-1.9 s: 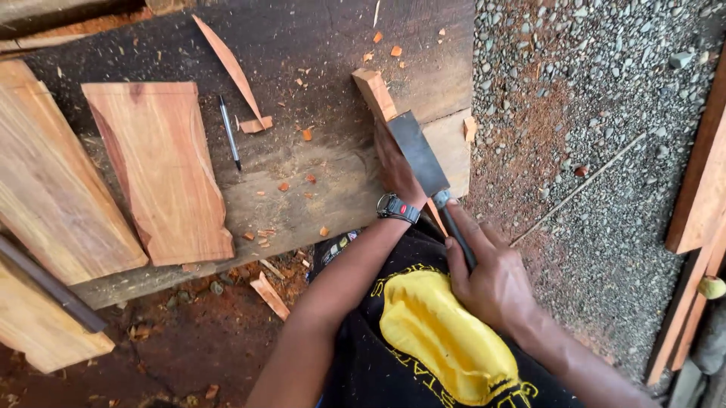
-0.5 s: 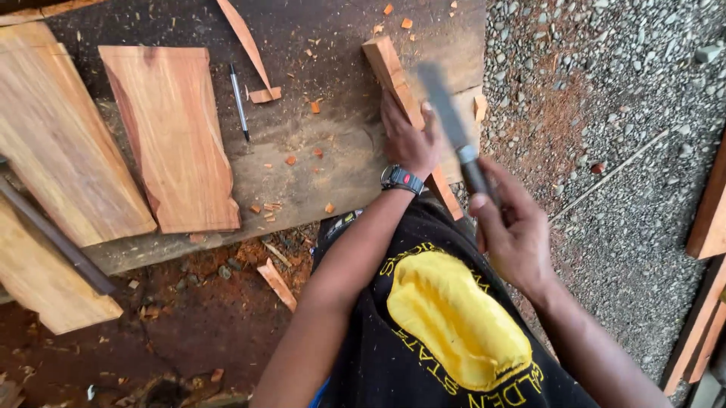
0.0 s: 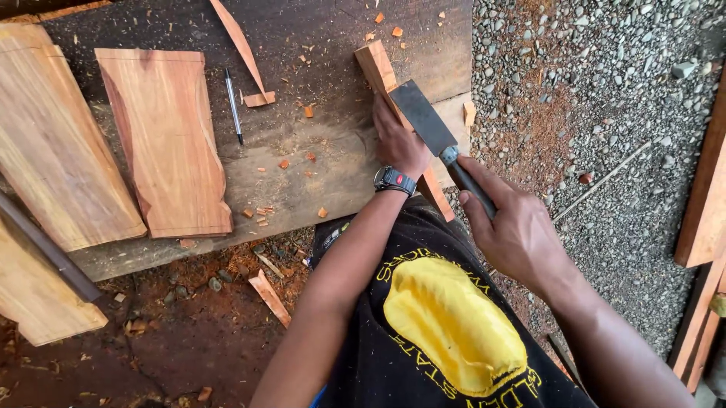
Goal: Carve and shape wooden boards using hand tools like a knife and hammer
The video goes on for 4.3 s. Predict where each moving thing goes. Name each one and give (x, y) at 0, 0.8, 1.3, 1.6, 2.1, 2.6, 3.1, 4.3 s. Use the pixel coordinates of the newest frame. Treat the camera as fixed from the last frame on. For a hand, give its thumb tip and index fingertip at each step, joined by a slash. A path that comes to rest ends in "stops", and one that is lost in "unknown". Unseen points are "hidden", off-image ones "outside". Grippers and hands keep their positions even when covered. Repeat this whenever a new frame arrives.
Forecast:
broad-bladed knife: (442, 145) (460, 138) (438, 143) (471, 137) (512, 155) (522, 130) (481, 138) (360, 156)
carved pink-edged board: (397, 113) (398, 116) (396, 110) (402, 121) (369, 114) (348, 124) (323, 143) (67, 323)
left hand: (417, 113)/(375, 91) (413, 112)/(377, 94) (413, 115)/(379, 92) (412, 109)/(377, 94) (341, 108)/(340, 107) (312, 116)/(283, 101) (283, 146)/(248, 144) (24, 397)/(43, 367)
right hand: (463, 198)/(458, 157) (480, 200)/(479, 160) (457, 194)/(453, 157) (490, 199)/(494, 156) (527, 201)/(535, 167) (523, 177)/(535, 142) (492, 178)/(497, 144) (364, 193)/(376, 167)

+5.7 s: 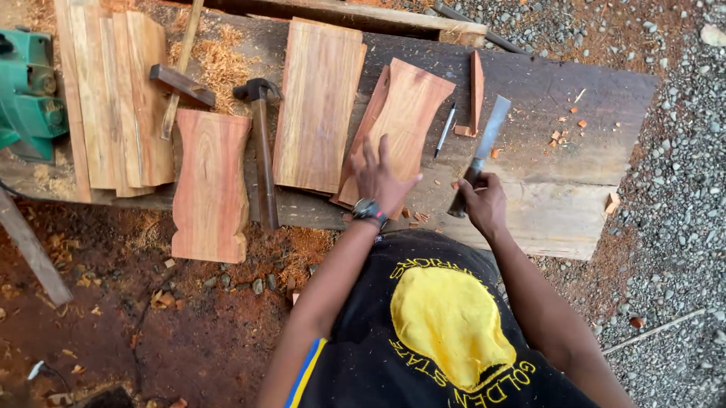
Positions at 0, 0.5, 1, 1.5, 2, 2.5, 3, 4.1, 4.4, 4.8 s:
broad-bladed knife: (480, 156) (463, 130) (399, 126) stops
carved wavy-edged template board: (397, 134) (397, 139) (297, 162) (438, 165) (555, 195) (575, 223) (568, 238) (653, 256) (551, 220) (528, 208)
rectangular wooden plank: (316, 107) (316, 107) (316, 107) (316, 107) (316, 107) (320, 98) (371, 123) (532, 211) (543, 193) (544, 241)
left hand: (416, 175)/(384, 132) (419, 177)/(387, 140) (336, 191)/(290, 169) (433, 225)/(428, 172) (363, 156)/(308, 128) (351, 134)/(302, 104) (382, 154)/(353, 123) (511, 208)/(509, 201) (504, 249)/(478, 212) (478, 243)/(460, 212)
right hand: (460, 180)/(476, 178) (441, 158)/(457, 156) (385, 153)/(405, 150) (516, 157)/(499, 169) (645, 217)/(628, 222) (633, 247)/(638, 250) (620, 248)/(626, 250) outside (623, 221)/(614, 229) (597, 219)/(607, 207)

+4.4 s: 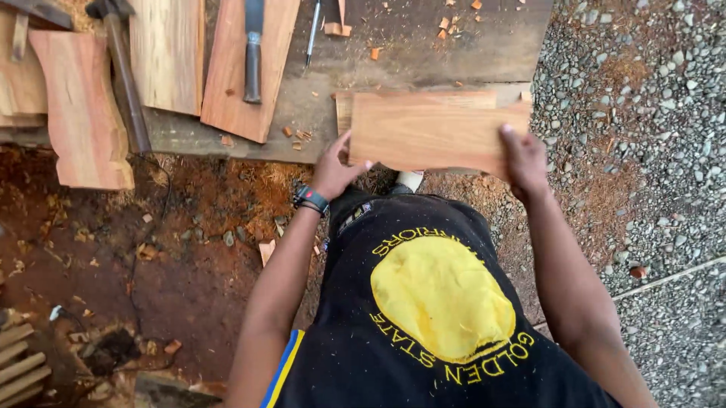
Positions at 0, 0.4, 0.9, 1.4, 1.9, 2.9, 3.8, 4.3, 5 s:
carved wavy-edged template board: (437, 134) (416, 124) (424, 115) (439, 96) (441, 97) (440, 99) (437, 101) (437, 100) (452, 104)
rectangular wooden plank: (414, 99) (422, 156) (438, 151) (451, 136) (454, 138) (461, 142) (467, 143) (469, 142) (468, 131)
left hand: (375, 167)/(353, 129) (358, 165)/(332, 130) (360, 147)/(343, 121) (362, 125)/(354, 105) (366, 120)/(360, 103) (361, 120)/(358, 115) (361, 118)/(355, 106) (362, 117)/(355, 109) (372, 113)/(370, 99)
right hand: (498, 122)/(499, 135) (479, 125)/(496, 111) (477, 161)/(496, 139) (492, 147)/(510, 134) (490, 152)/(507, 141) (503, 157)/(505, 149) (503, 157)/(506, 151) (504, 156)/(507, 148) (513, 146)/(518, 138)

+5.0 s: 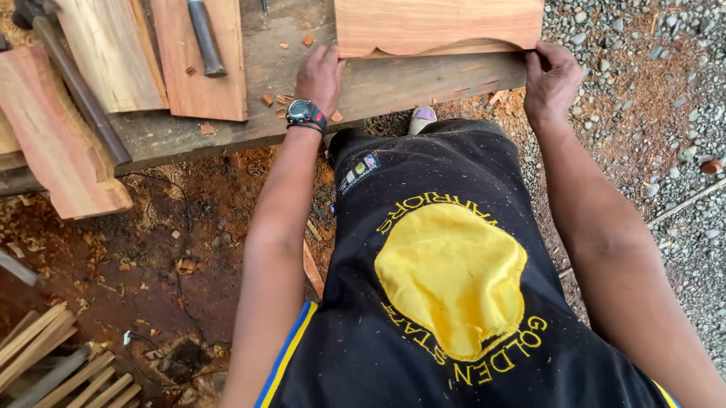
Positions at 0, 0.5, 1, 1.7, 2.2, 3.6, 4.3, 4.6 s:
carved wavy-edged template board: (438, 20) (440, 24) (435, 23) (426, 21) (429, 19) outside stops
rectangular wooden plank: (465, 48) (468, 47) (472, 51) (476, 52) (466, 55) (440, 28) stops
pen: (264, 6) (264, 6) (264, 6) (264, 6) (264, 6) outside outside outside
left hand: (345, 63)/(338, 46) (345, 61)/(339, 42) (343, 62)/(339, 44) (336, 66)/(329, 52) (338, 72)/(330, 55) (368, 71)/(363, 41) (387, 72)/(381, 18) (387, 77)/(382, 24)
right hand: (529, 53)/(534, 40) (532, 50)/(535, 38) (533, 55)/(536, 45) (531, 56)/(532, 47) (525, 62)/(532, 47) outside outside outside

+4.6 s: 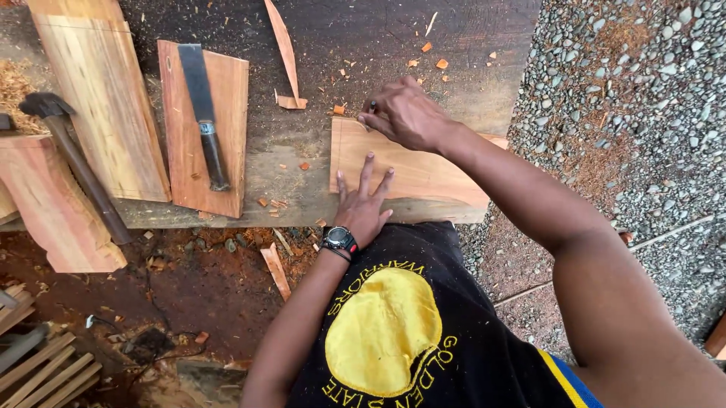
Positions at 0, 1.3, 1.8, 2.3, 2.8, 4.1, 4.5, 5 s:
pen: (371, 110) (371, 96) (381, 108) (408, 111) (446, 131) (487, 134) (506, 133) (513, 135)
right hand: (365, 118)/(370, 119) (360, 108)/(364, 111) (374, 120)/(378, 121) (396, 121)/(405, 124) (435, 135)/(436, 137) (479, 138)/(476, 140) (498, 137)/(497, 140) (496, 143)/(502, 150)

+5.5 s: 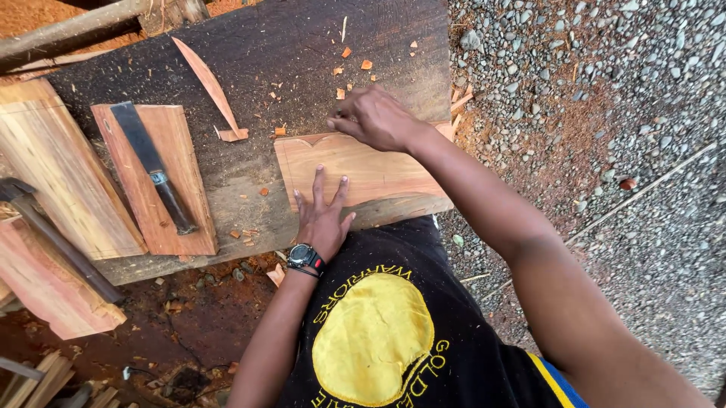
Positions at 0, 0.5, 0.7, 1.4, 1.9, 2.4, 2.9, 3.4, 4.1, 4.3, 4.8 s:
pen: (340, 117) (490, 185) (454, 241) (408, 211) (410, 207) (394, 215) (369, 220) (338, 229) (341, 227) (340, 231) (326, 228)
left hand: (355, 214)/(348, 177) (345, 189)/(359, 162) (346, 183)/(374, 153) (349, 181)/(375, 151) (345, 182)/(373, 150) (340, 190)/(373, 179) (337, 186)/(370, 180) (330, 174)/(375, 181) (334, 176)/(375, 180) (332, 174)/(375, 180) (327, 173)/(375, 181)
right hand: (335, 124)/(344, 131) (489, 190)/(489, 171) (453, 243)/(460, 228) (405, 212)/(412, 201) (402, 211)/(410, 198) (384, 221)/(393, 207) (360, 228)/(367, 211) (330, 238)/(335, 220) (333, 235)/(338, 218) (333, 239)/(338, 222) (315, 237)/(321, 220)

